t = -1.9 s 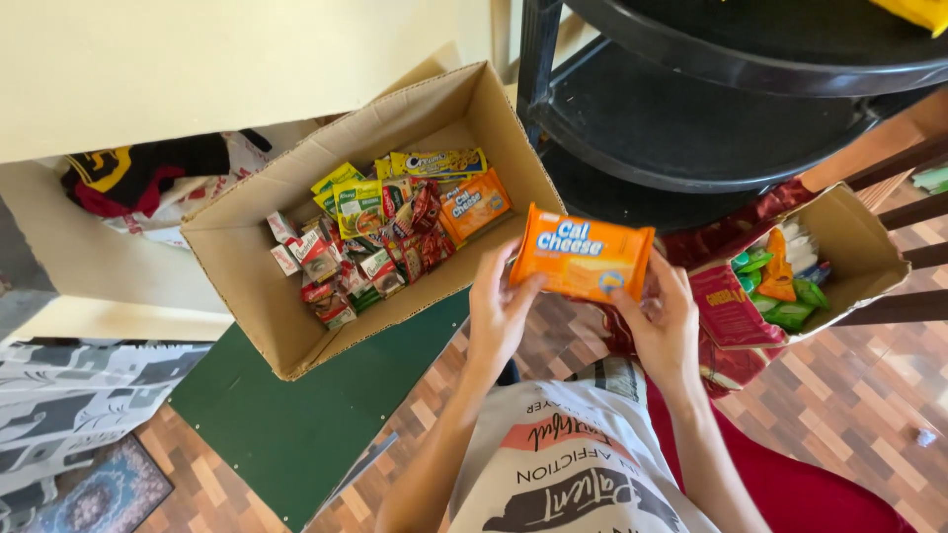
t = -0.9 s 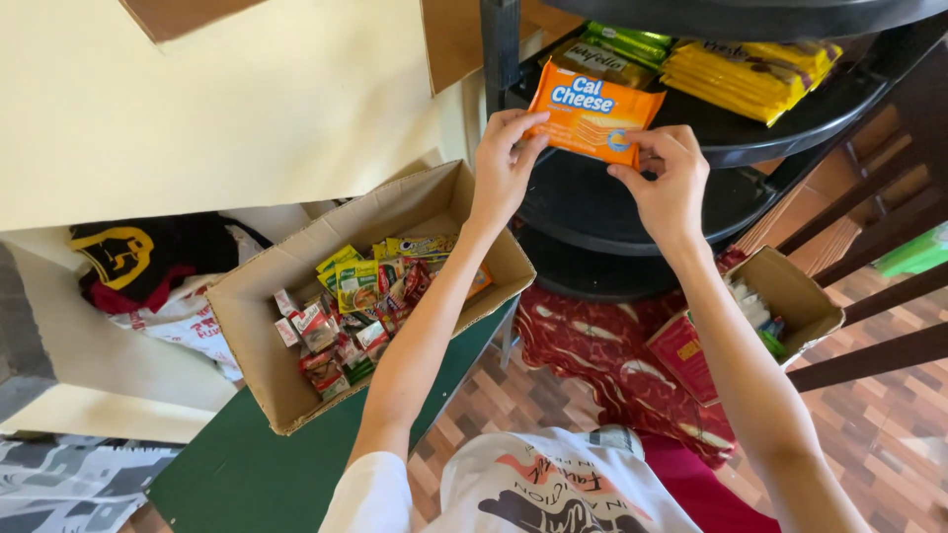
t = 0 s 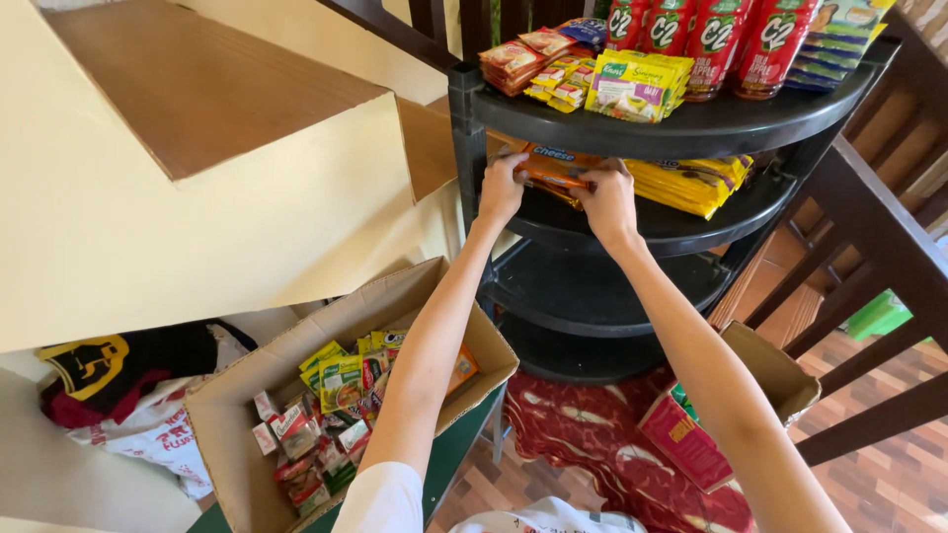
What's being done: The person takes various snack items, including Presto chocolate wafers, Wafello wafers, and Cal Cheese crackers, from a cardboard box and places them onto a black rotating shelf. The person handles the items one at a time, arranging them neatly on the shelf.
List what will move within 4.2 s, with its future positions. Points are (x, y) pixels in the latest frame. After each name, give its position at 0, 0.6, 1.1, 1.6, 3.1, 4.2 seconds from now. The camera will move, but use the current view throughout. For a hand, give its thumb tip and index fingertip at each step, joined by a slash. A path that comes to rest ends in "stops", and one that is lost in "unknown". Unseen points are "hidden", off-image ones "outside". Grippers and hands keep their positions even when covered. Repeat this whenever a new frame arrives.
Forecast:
orange Cal Cheese wafer pack: (462, 367) (462, 367) (462, 367) (462, 367) (446, 351) (449, 352)
left hand: (526, 170)/(528, 151) (516, 179)/(528, 158) (513, 181)/(528, 157) (516, 182)/(533, 161) (430, 355)/(433, 350) (438, 358)/(437, 348)
right hand: (574, 189)/(581, 173) (567, 209)/(574, 181) (568, 207)/(573, 178) (574, 208)/(580, 180) (459, 359)/(460, 351) (464, 350)/(458, 345)

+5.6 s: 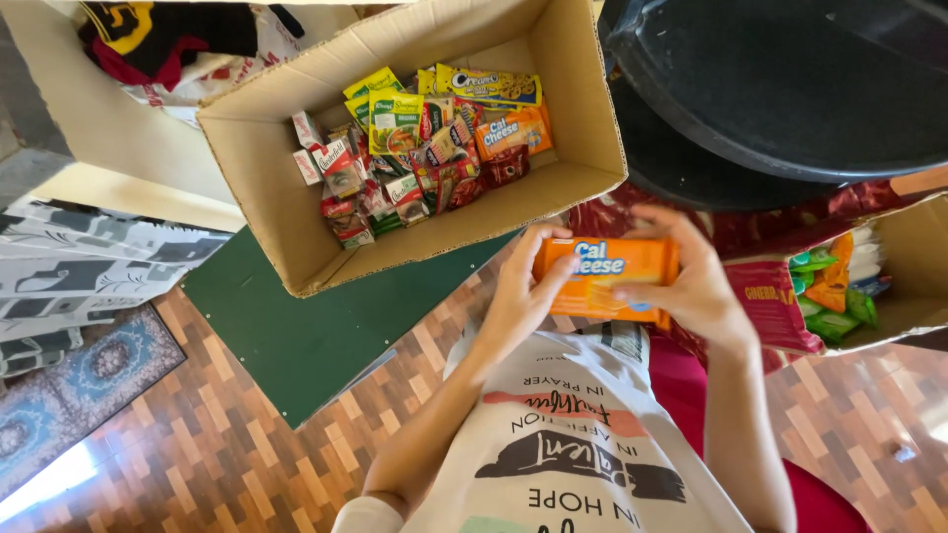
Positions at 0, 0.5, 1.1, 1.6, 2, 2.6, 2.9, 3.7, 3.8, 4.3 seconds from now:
orange Cal Cheese wafer pack: (607, 277) (603, 272) (624, 238) (624, 242) (620, 247) (668, 202) (717, 157) outside outside outside
left hand: (577, 260)/(570, 235) (556, 230)/(559, 216) (580, 254)/(574, 216) (556, 223)/(573, 224) (554, 224)/(565, 227) (617, 238)/(608, 180) (639, 194)/(645, 137) outside outside outside
right hand: (617, 282)/(633, 212) (649, 246)/(648, 218) (680, 256)/(701, 236) (705, 251)/(679, 268) (695, 255)/(669, 273) (690, 256)/(742, 219) (725, 227)/(817, 172) (887, 37)/(907, 12) (894, 25)/(908, 3) outside

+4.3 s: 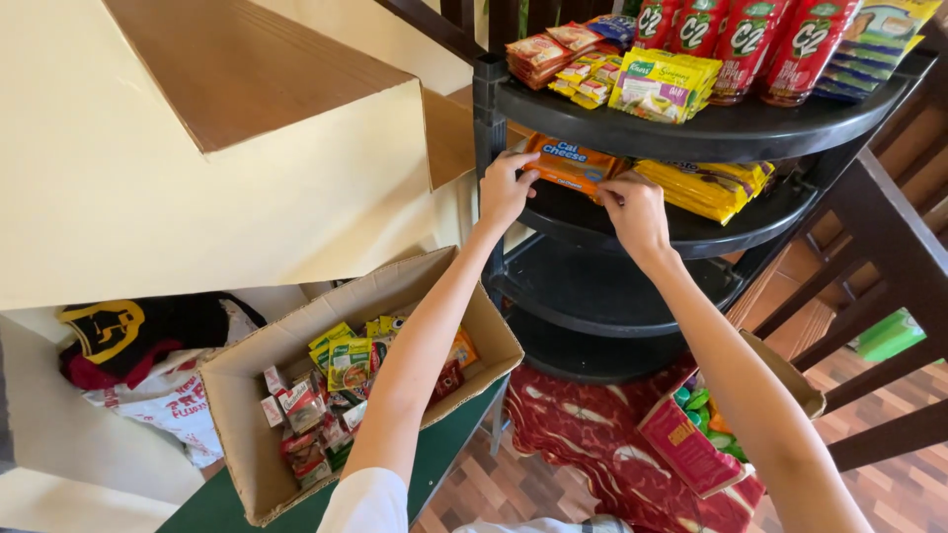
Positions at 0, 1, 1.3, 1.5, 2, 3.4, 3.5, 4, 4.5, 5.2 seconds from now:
orange Cal Cheese wafer pack: (569, 163) (563, 186) (566, 186) (566, 186) (567, 184) hidden hidden hidden hidden hidden
orange Cal Cheese wafer pack: (462, 349) (462, 349) (462, 349) (462, 349) (462, 349) (462, 349) (462, 349) (451, 325) (453, 322) (426, 292)
left hand: (538, 174)/(540, 154) (535, 174)/(542, 161) (536, 175)/(544, 158) (537, 174)/(545, 157) (530, 182)/(549, 156) (423, 297)/(423, 300) (416, 309)/(420, 307) (436, 327)/(435, 322) (438, 332)/(440, 327) (412, 293)/(416, 284)
right hand: (601, 192)/(601, 184) (582, 200)/(589, 187) (585, 205)/(591, 191) (580, 209)/(589, 191) (587, 204)/(594, 186) (432, 292)/(432, 291) (436, 297)/(434, 294) (460, 329)/(450, 309) (459, 317)/(451, 311) (437, 285)/(424, 278)

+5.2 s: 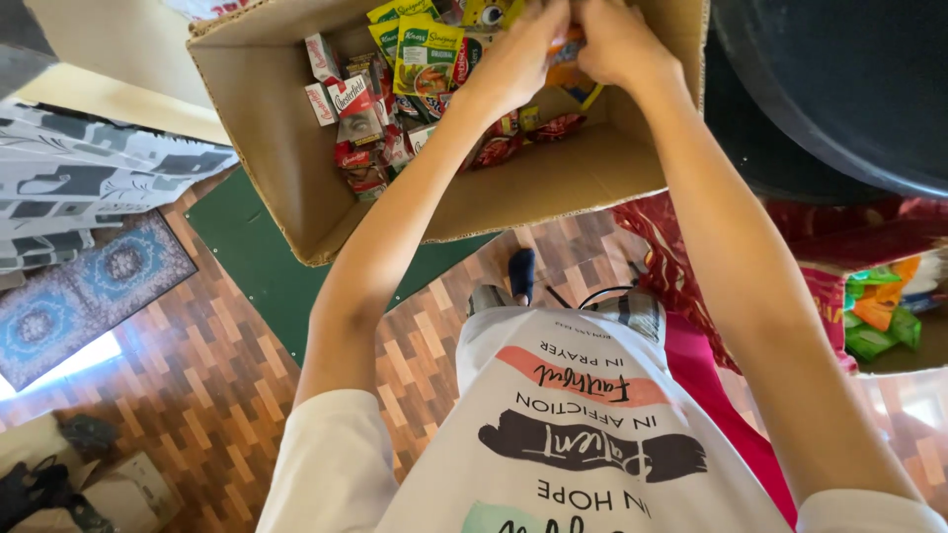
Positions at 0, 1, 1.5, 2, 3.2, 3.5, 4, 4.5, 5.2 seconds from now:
orange Cal Cheese wafer pack: (566, 56) (639, 323) (651, 308) (657, 306) (726, 299) (841, 256) outside outside outside
left hand: (543, 49)/(557, 36) (638, 291)/(627, 278) (636, 290)/(636, 251) (639, 285)/(633, 261) (663, 322)/(666, 212) (721, 257)/(725, 186) (892, 162)/outside outside outside
right hand: (586, 50)/(570, 25) (666, 317)/(669, 284) (677, 332)/(705, 269) (696, 314)/(716, 263) (766, 349)/(806, 317) (846, 340)/(912, 308) outside outside outside

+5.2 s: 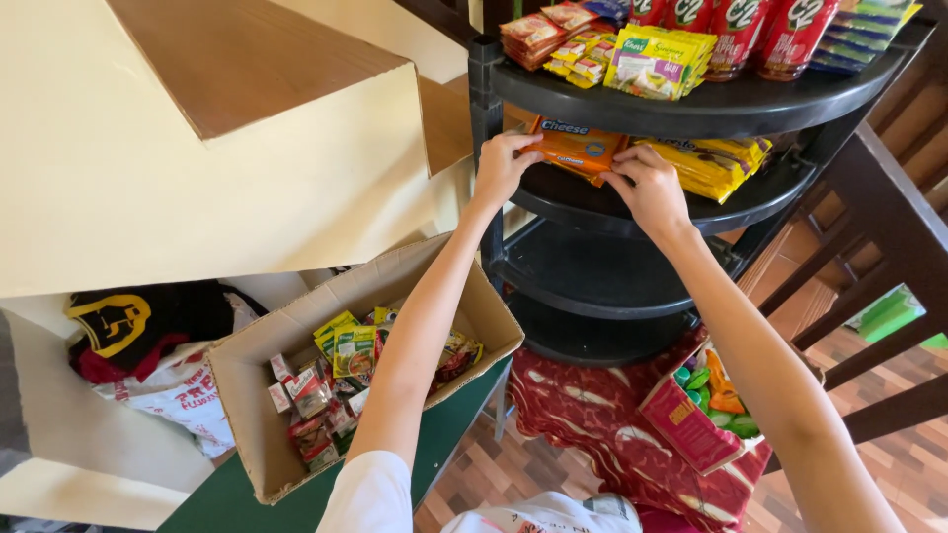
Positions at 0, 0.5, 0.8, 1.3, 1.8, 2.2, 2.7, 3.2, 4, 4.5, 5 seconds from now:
left hand: (545, 154)/(543, 131) (541, 137)/(543, 124) (541, 138)/(542, 127) (540, 142)/(544, 123) (531, 148)/(547, 123) (533, 150)/(557, 120) (534, 158)/(551, 118) (488, 214)/(489, 213) (362, 339)/(371, 334) (350, 358)/(365, 337) (350, 377)/(351, 384)
right hand: (605, 176)/(614, 168) (600, 162)/(609, 155) (596, 163)/(606, 157) (596, 168)/(608, 157) (597, 174)/(608, 162) (602, 174)/(611, 165) (598, 176)/(608, 162) (498, 224)/(498, 221) (406, 312)/(397, 302) (397, 352)/(391, 339) (428, 329)/(427, 323)

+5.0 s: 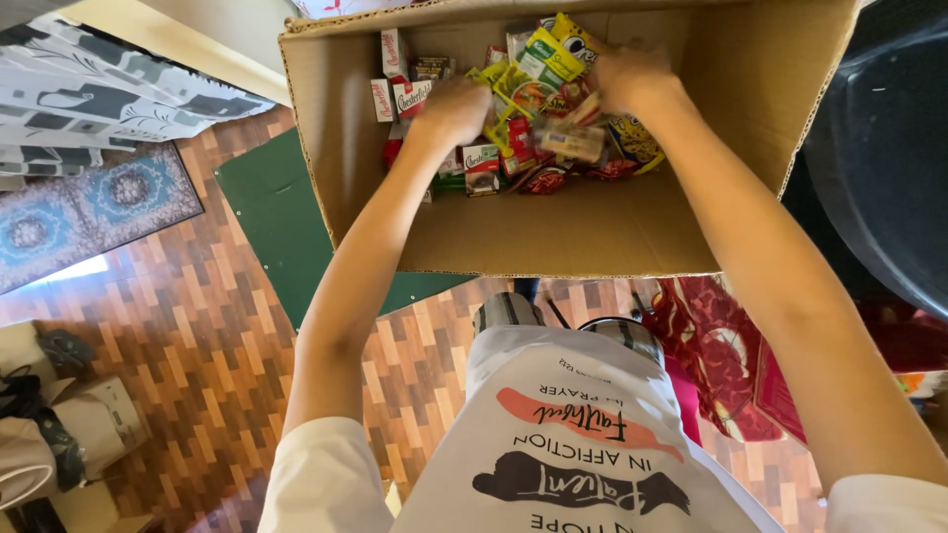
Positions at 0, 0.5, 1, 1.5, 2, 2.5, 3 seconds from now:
yellow Cream-O cookie pack: (581, 44) (577, 41) (627, 23) (627, 23) (630, 81) (590, 84) (610, 98)
yellow-green Knorr sachet: (521, 92) (510, 48) (550, 57) (593, 58) (577, 86) stops
left hand: (473, 114)/(468, 122) (488, 39)/(499, 27) (519, 70)/(544, 53) (602, 59)/outside (635, 87)/(613, 61) (537, 60)/(532, 45) (488, 133)/(506, 125)
right hand: (606, 110)/(607, 96) (599, 100)/(586, 73) (636, 82)/(645, 55) (657, 59)/(656, 48) (620, 120)/(644, 85) (629, 110)/(648, 75) (645, 101)/(654, 75)

